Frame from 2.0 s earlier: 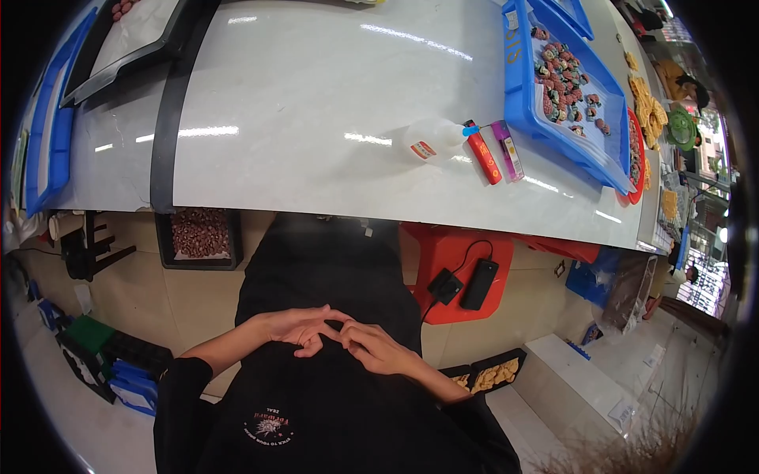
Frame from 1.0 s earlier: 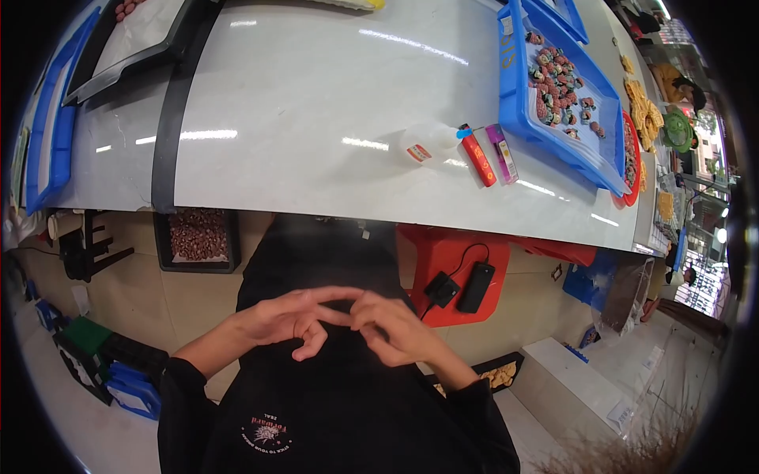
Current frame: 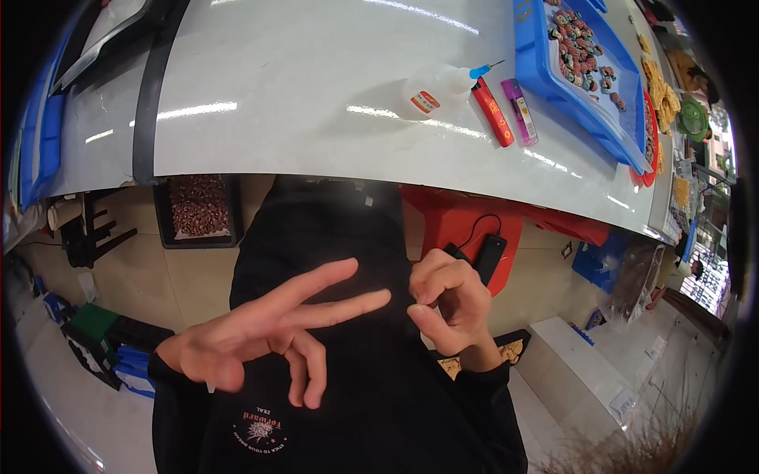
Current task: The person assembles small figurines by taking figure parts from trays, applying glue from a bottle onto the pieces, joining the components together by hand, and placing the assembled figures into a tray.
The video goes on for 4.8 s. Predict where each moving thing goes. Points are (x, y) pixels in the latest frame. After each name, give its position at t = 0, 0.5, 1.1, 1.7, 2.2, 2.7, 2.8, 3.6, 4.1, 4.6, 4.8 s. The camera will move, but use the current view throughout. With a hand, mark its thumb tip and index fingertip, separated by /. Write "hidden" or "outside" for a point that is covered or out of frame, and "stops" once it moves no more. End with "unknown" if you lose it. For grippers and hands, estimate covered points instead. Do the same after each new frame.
left hand: (231, 380)/(349, 261) (333, 452)/(342, 249) (382, 398)/(360, 255) (389, 394)/(370, 260) (159, 118)/(168, 90) unknown
right hand: (409, 314)/(420, 297) (390, 314)/(391, 298) (394, 281)/(395, 272) (395, 278)/(393, 267) (338, 205)/(339, 196) unknown

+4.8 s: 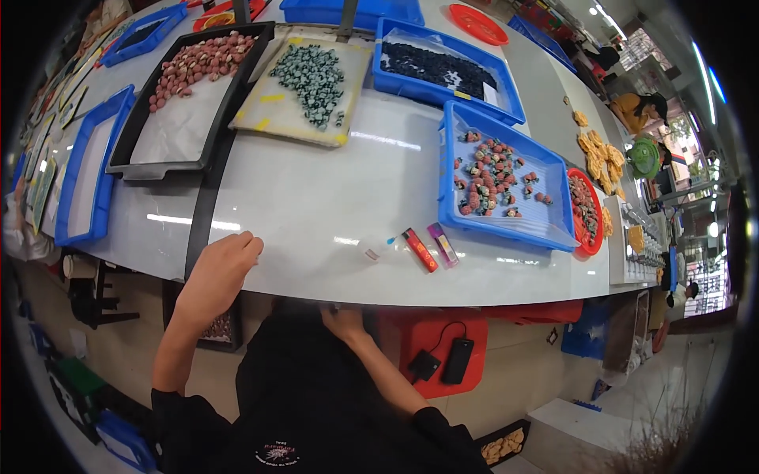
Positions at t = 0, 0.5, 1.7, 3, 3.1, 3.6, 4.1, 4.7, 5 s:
white glue bottle with blue nozzle: (376, 251) (376, 251) (311, 331) (351, 341) (351, 345) (355, 368) (364, 348) (345, 233) (344, 239)
pink and cream figurine head: hidden hidden (254, 296) (305, 328) (305, 330) (308, 336) (304, 330) (239, 295) (240, 289)
left hand: (253, 263)/(249, 255) (232, 289)/(234, 277) (253, 308)/(256, 282) (302, 336)/(310, 317) (302, 338)/(310, 316) (304, 345)/(310, 324) (298, 337)/(303, 316) (234, 304)/(236, 285) (236, 299)/(240, 282)
right hand: (324, 306)/(326, 298) (385, 255)/(414, 235) (314, 343)/(309, 316) (345, 344)/(376, 301) (345, 348)/(378, 307) (339, 378)/(382, 346) (354, 353)/(397, 319) (341, 241)/(366, 214) (356, 280)/(376, 264)

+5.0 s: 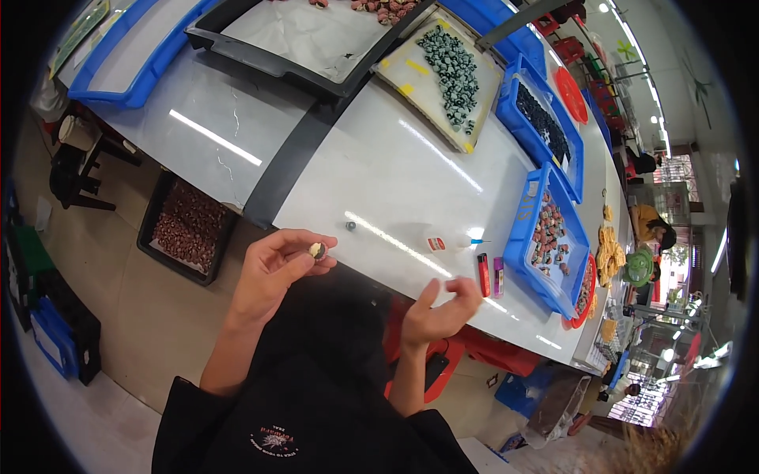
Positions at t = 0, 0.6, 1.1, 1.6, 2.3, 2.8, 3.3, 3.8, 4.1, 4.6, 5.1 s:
pink and cream figurine head: (318, 250) (321, 255) (370, 301) (406, 338) (402, 342) (410, 351) (414, 338) hidden hidden hidden hidden
small teal figurine body: (350, 225) (364, 249) (390, 308) (420, 343) (408, 355) (412, 363) (416, 350) hidden hidden hidden hidden
left hand: (310, 259)/(320, 241) (314, 262)/(326, 241) (363, 308)/(375, 290) (398, 346)/(411, 329) (400, 346)/(417, 331) (408, 347)/(403, 323) (410, 336)/(411, 318) (355, 195)/(358, 200) (322, 26)/(329, 18) (348, 19)/(352, 8) (384, 41)/(386, 44)
right hand: (430, 281)/(464, 276) (362, 257)/(369, 240) (389, 312)/(397, 301) (418, 342)/(426, 342) (389, 354)/(418, 337) (389, 367)/(418, 335) (402, 354)/(427, 326) (546, 272)/(551, 265) (417, 333)/(415, 330) (361, 300)/(359, 301) (396, 331)/(394, 326)

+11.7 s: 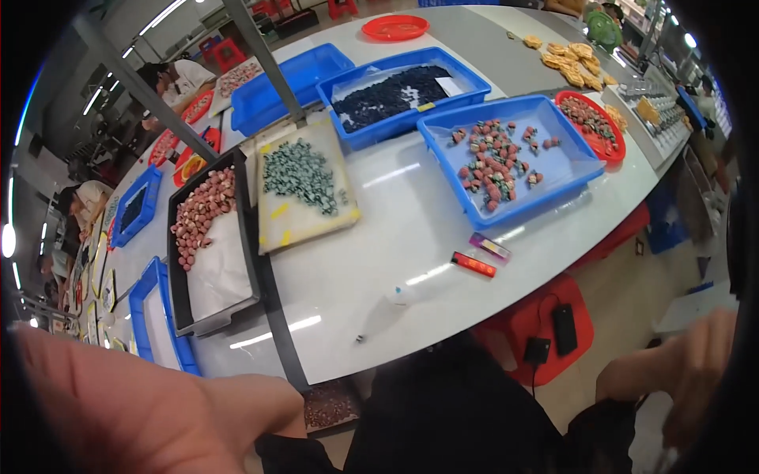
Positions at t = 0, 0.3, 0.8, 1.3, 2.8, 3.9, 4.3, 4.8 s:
white glue bottle with blue nozzle: (395, 302) (395, 302) (395, 302) (395, 302) (389, 311) (442, 354) (438, 369) (439, 382)
pink and cream figurine head: hidden hidden hidden hidden hidden (371, 367) (383, 366) (397, 378)
right hand: (644, 418)/(640, 407) (503, 390)/(510, 383) (516, 394)/(518, 396) (509, 401)/(510, 400) (429, 311)/(434, 288) (460, 368)/(467, 339) (452, 385)/(453, 356) (454, 393)/(449, 367)

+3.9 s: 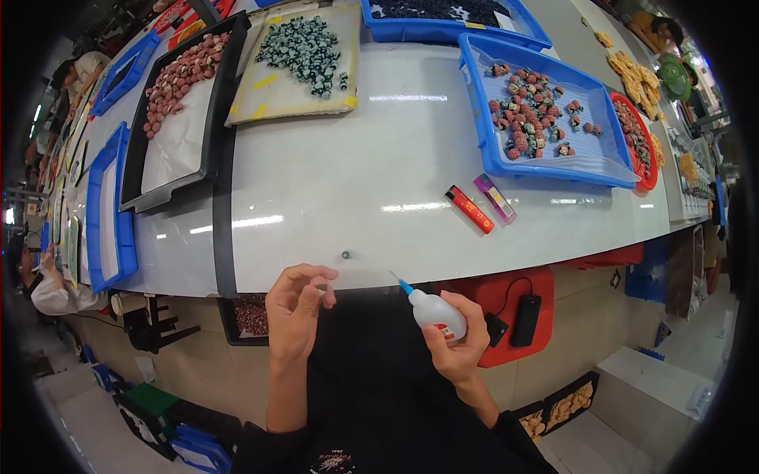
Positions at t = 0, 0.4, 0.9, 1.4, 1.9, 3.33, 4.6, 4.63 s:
white glue bottle with blue nozzle: (436, 316) (420, 334) (414, 346) (415, 353) (436, 360) (387, 226) stops
pink and cream figurine head: (320, 288) (336, 292) (347, 312) (336, 320) (352, 329) (300, 302) (353, 337) (354, 341)
left hand: (315, 288)/(318, 272) (331, 298)/(327, 284) (342, 320)/(345, 297) (332, 327)/(335, 304) (349, 333)/(365, 314) (295, 308)/(309, 283) (347, 349)/(357, 319) (350, 354)/(358, 324)
right hand: (424, 325)/(445, 295) (408, 342)/(423, 309) (407, 352)/(413, 320) (405, 360)/(412, 324) (417, 364)/(442, 329) (393, 228)/(411, 199) (370, 341)/(366, 336) (370, 344)/(366, 340)

